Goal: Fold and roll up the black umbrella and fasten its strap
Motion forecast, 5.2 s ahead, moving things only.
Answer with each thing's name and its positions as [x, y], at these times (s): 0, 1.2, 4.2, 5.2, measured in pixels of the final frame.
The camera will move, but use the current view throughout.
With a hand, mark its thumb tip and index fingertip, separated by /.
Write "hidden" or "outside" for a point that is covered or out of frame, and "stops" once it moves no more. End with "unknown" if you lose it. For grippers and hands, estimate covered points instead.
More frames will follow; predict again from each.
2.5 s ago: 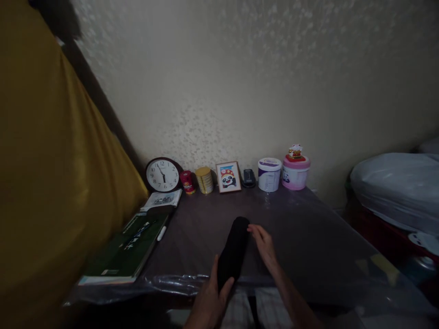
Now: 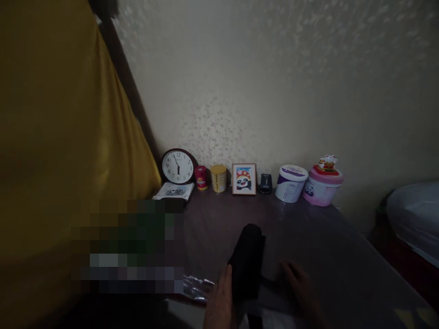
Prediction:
black folding umbrella: [246, 261] [239, 263] [250, 254] [270, 268]
right hand: [281, 265]/[280, 268] [282, 265]/[278, 269] [277, 272]/[280, 278] [307, 248]/[298, 242]

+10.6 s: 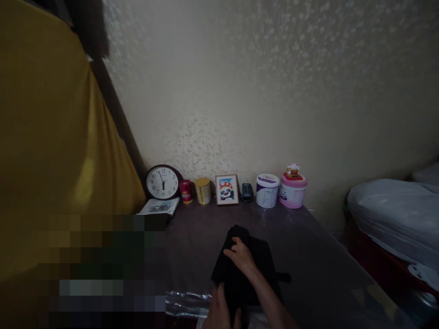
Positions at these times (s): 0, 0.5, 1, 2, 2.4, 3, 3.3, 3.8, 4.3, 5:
left hand: [231, 309]/[222, 282] [232, 307]/[237, 275] [226, 298]/[237, 275] [228, 308]/[234, 272] [227, 310]/[234, 272] [229, 305]/[241, 276] [228, 307]/[240, 276] [225, 308]/[236, 274] [227, 310]/[229, 283] [228, 314]/[231, 274]
right hand: [227, 250]/[230, 238] [223, 255]/[219, 256] [233, 246]/[227, 245] [241, 242]/[237, 236] [274, 256]/[271, 254] [259, 262]/[255, 258] [273, 256]/[269, 255] [265, 248]/[260, 246] [233, 235]/[236, 229] [224, 241]/[228, 231]

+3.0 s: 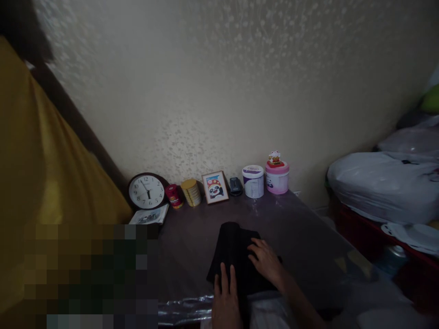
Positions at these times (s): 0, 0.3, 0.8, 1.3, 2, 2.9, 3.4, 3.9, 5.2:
left hand: [227, 301]/[237, 270] [226, 303]/[235, 270] [224, 304]/[232, 269] [226, 306]/[227, 279] [227, 309]/[226, 270] [219, 300]/[220, 274] [219, 300]/[220, 278] [222, 301]/[219, 275] [222, 297]/[212, 274]
right hand: [252, 253]/[248, 249] [264, 245]/[261, 244] [255, 238]/[251, 237] [224, 232]/[226, 225] [217, 239]/[220, 229] [224, 227]/[219, 225] [215, 271]/[208, 277] [222, 245]/[217, 242] [246, 246]/[242, 244]

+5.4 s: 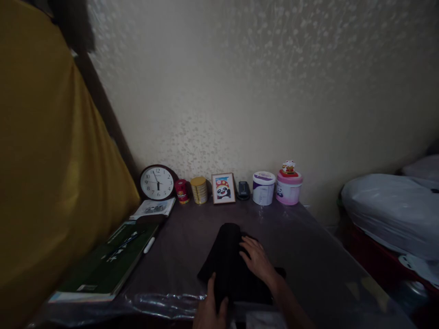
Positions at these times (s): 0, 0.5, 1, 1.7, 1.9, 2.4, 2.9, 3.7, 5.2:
left hand: [220, 298]/[212, 274] [218, 292]/[210, 272] [219, 292]/[210, 273] [220, 297]/[211, 275] [221, 300]/[211, 276] [218, 297]/[210, 278] [226, 289]/[230, 263] [228, 288]/[228, 264] [225, 303]/[218, 267]
right hand: [246, 249]/[242, 243] [262, 248]/[258, 249] [257, 248]/[257, 249] [234, 230]/[236, 225] [224, 230]/[227, 224] [217, 236]/[220, 229] [214, 241]/[210, 242] [231, 223]/[226, 219] [252, 238]/[248, 234]

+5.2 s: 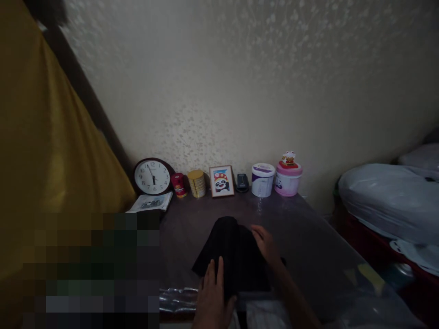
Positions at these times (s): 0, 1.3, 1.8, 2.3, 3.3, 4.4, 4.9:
black folding umbrella: [230, 256] [249, 259] [242, 256] [240, 256] [237, 256] stops
left hand: [226, 296]/[219, 260] [220, 294]/[220, 265] [228, 296]/[213, 260] [225, 299]/[211, 265] [228, 303]/[213, 267] [227, 306]/[219, 274] [226, 295]/[229, 263]

